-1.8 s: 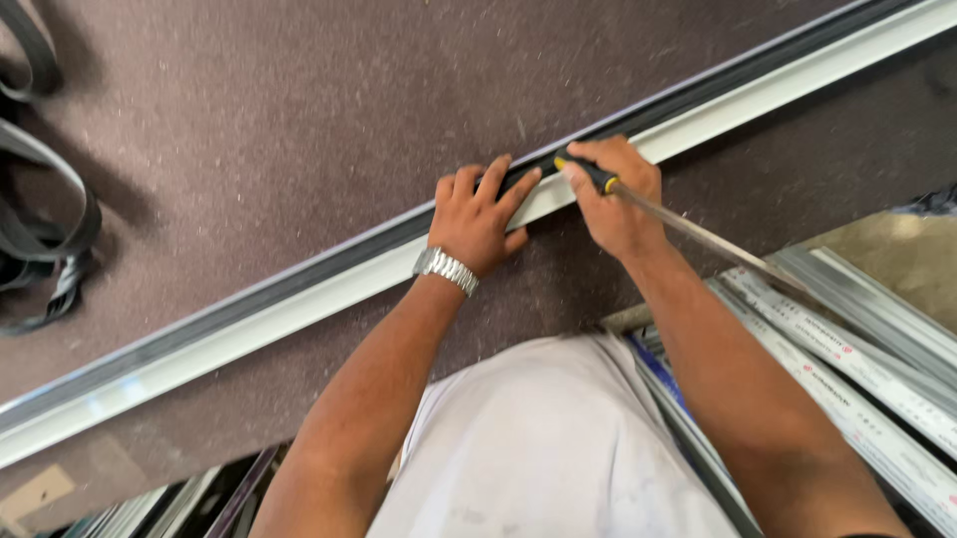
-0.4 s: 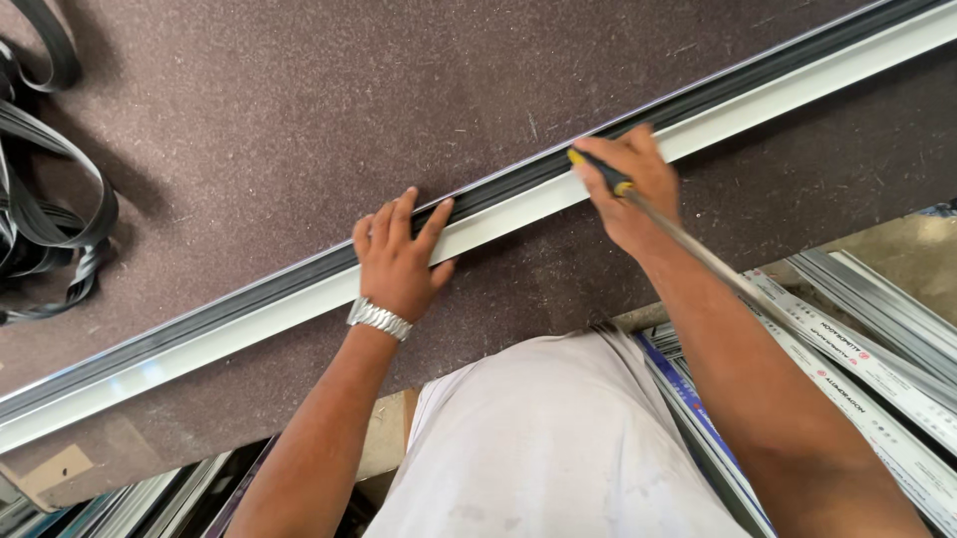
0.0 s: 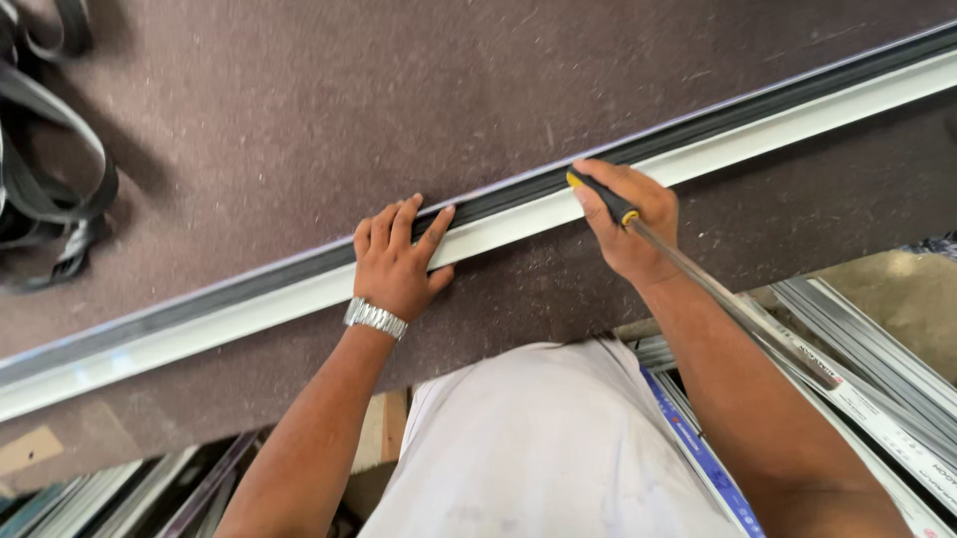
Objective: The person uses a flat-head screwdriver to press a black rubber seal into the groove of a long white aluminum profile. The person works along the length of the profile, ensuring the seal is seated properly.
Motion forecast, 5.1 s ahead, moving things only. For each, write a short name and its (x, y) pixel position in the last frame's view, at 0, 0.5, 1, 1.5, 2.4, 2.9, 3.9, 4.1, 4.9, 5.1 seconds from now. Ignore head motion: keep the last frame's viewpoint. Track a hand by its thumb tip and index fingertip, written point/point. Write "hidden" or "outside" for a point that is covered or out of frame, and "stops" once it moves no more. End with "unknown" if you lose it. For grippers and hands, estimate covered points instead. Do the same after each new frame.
long screwdriver with black and yellow handle: (688, 266) (680, 252) (677, 252) (656, 230) (688, 242) (701, 225) (616, 138) (635, 148) (577, 160) (574, 164)
left hand: (448, 270)/(450, 207) (450, 266)/(454, 204) (452, 266)/(455, 203) (454, 262)/(457, 199) (464, 259)/(465, 195) (462, 257)/(462, 193) (462, 239)/(442, 208) (433, 236)/(423, 214) (455, 250)/(415, 204) (452, 257)/(417, 205)
right hand: (574, 188)/(575, 164) (556, 186)/(555, 164) (552, 185)/(552, 164) (549, 182)/(546, 165) (560, 171)/(556, 154) (580, 164)/(577, 147) (548, 198)/(560, 170) (556, 189)/(557, 171) (499, 185)/(491, 166) (495, 193)/(485, 174)

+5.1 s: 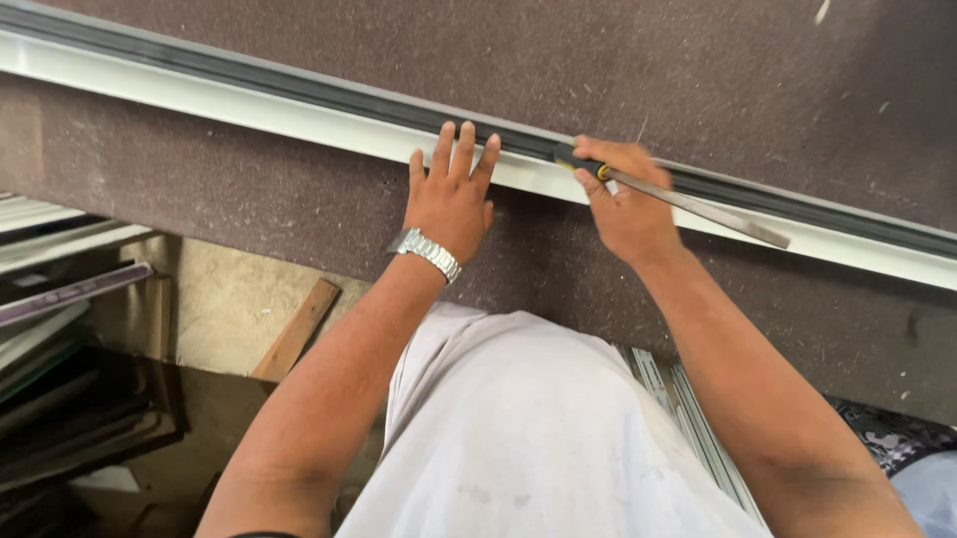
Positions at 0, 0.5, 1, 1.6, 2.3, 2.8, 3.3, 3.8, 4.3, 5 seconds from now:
long screwdriver with black and yellow handle: (670, 197) (652, 179) (638, 164) (648, 169) (630, 166) (606, 167) (589, 222) (595, 221) (566, 186) (541, 188)
left hand: (487, 213)/(493, 144) (488, 214)/(493, 139) (485, 212)/(497, 142) (493, 216)/(495, 138) (416, 201)/(424, 126) (419, 192)/(425, 139) (460, 160)/(471, 123) (276, 126)/(276, 93) (316, 105)/(291, 96) (343, 120)/(342, 89)
right hand: (580, 177)/(586, 154) (568, 171)/(572, 149) (552, 157)/(561, 134) (545, 150)/(554, 125) (539, 170)/(542, 147) (508, 162)/(516, 140) (511, 174)/(517, 152) (506, 181)/(510, 159) (482, 159)/(486, 133) (460, 130)/(475, 113)

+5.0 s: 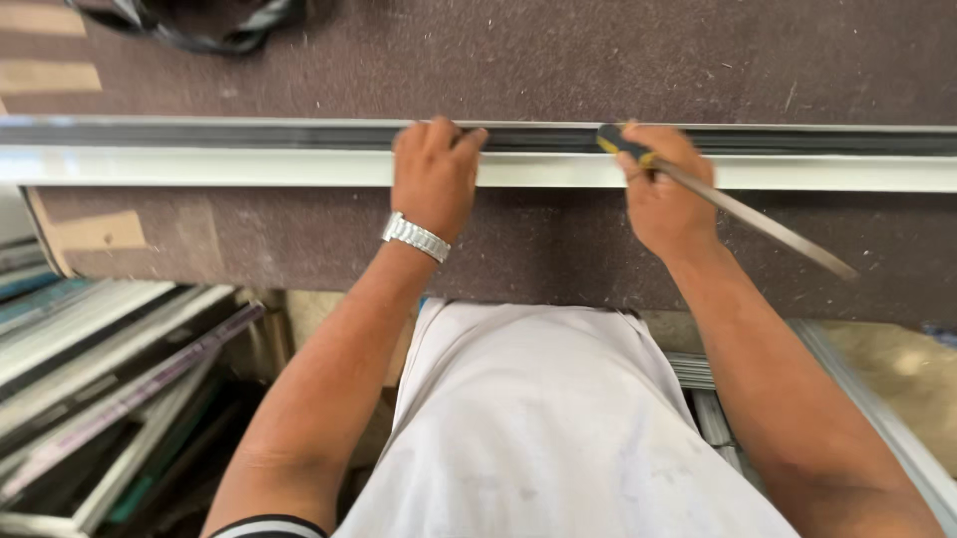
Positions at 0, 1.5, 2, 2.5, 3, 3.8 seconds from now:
long screwdriver with black and yellow handle: (718, 199) (657, 207) (669, 214) (669, 211) (652, 216) (643, 240)
left hand: (480, 169)/(478, 142) (485, 200)/(498, 144) (484, 200)/(496, 141) (484, 196)/(498, 133) stops
right hand: (615, 158)/(631, 139) (580, 163)/(595, 145) (586, 170)/(601, 154) (591, 163)/(606, 148) (565, 164)/(582, 146) (554, 160)/(570, 142)

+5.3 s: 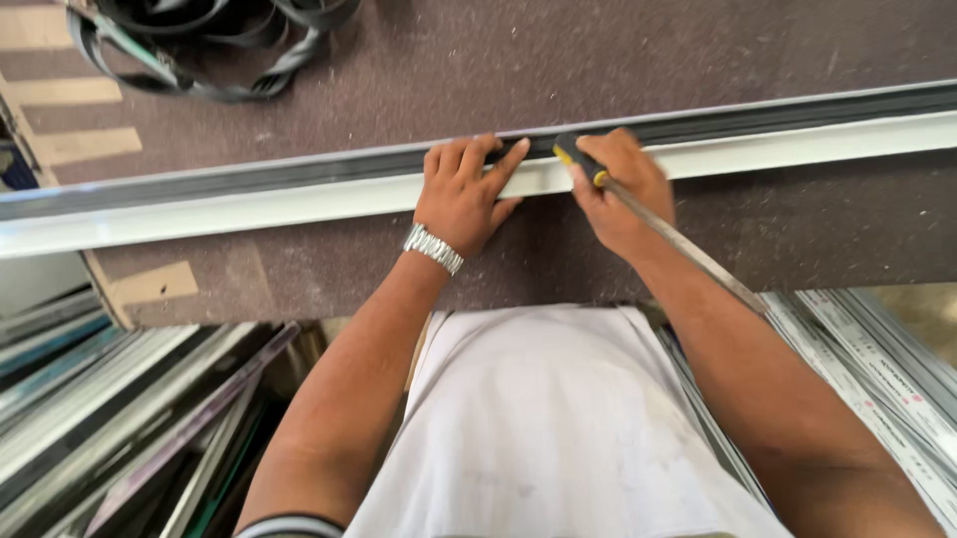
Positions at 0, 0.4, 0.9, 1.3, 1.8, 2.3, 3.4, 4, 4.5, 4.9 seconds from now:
long screwdriver with black and yellow handle: (658, 226) (684, 248) (705, 253) (810, 251) (735, 212) (796, 214) (893, 180) (702, 188) (757, 231) (717, 204)
left hand: (509, 217)/(518, 160) (508, 217)/(516, 160) (518, 211)/(525, 154) (515, 210)/(523, 154) (579, 219)/(588, 155) (651, 221)/(690, 161) (463, 242)/(463, 178) (434, 230)/(453, 171) (439, 227)/(463, 170) (439, 229)/(464, 167)
right hand: (570, 181)/(584, 156) (567, 179)/(580, 157) (616, 173)/(632, 153) (720, 156)/(741, 139) (757, 223)/(759, 219) (855, 220)/(866, 210) (779, 207)/(774, 198) (614, 182)/(623, 168) (634, 164)/(641, 151) (628, 165)/(639, 146)

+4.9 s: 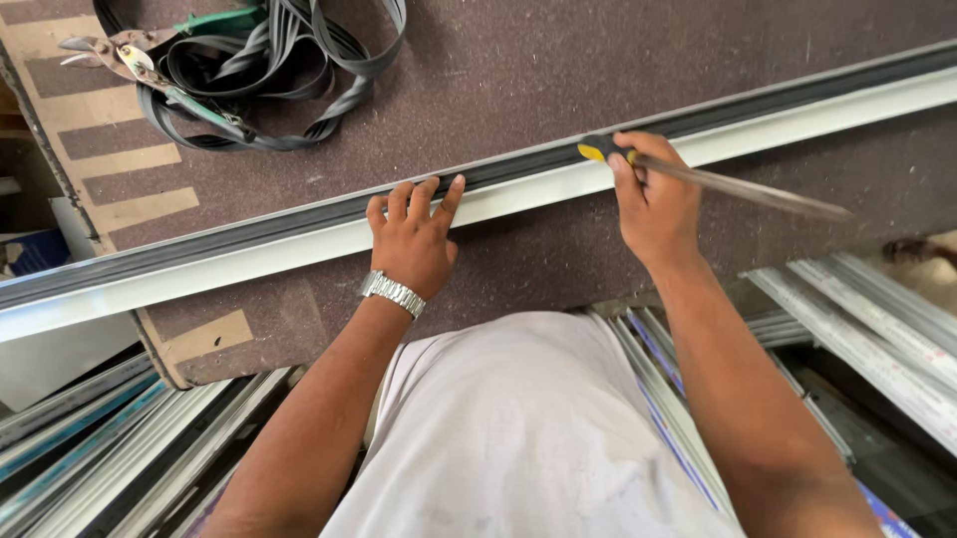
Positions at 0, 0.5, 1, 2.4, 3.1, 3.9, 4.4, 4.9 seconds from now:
long screwdriver with black and yellow handle: (706, 179) (691, 169) (670, 195) (626, 176) (619, 183) (671, 164) (622, 196) (616, 199)
right hand: (619, 154)/(627, 136) (603, 151)/(611, 132) (585, 155)/(594, 137) (550, 170)/(555, 150) (527, 175)/(532, 153) (588, 159)/(597, 143) (583, 180)/(588, 161) (582, 184)/(587, 161)

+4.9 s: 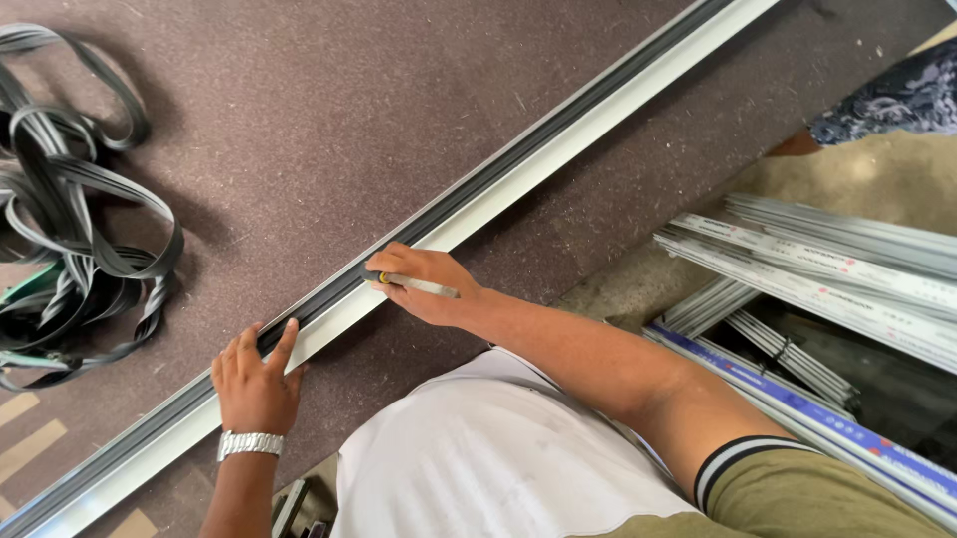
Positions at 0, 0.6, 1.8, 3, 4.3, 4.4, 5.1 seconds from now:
long screwdriver with black and yellow handle: (410, 282) (441, 262) (369, 305) (379, 291) (358, 322) (379, 324) (372, 320)
left hand: (303, 371)/(294, 322) (295, 371)/(284, 317) (291, 368)/(289, 316) (290, 379)/(283, 324) (297, 379)/(266, 328) stops
right hand: (374, 284)/(372, 264) (384, 280)/(380, 260) (315, 318)/(310, 299) (322, 307)/(317, 291) (298, 330)/(287, 311) (296, 331)/(283, 312) (287, 330)/(279, 312)

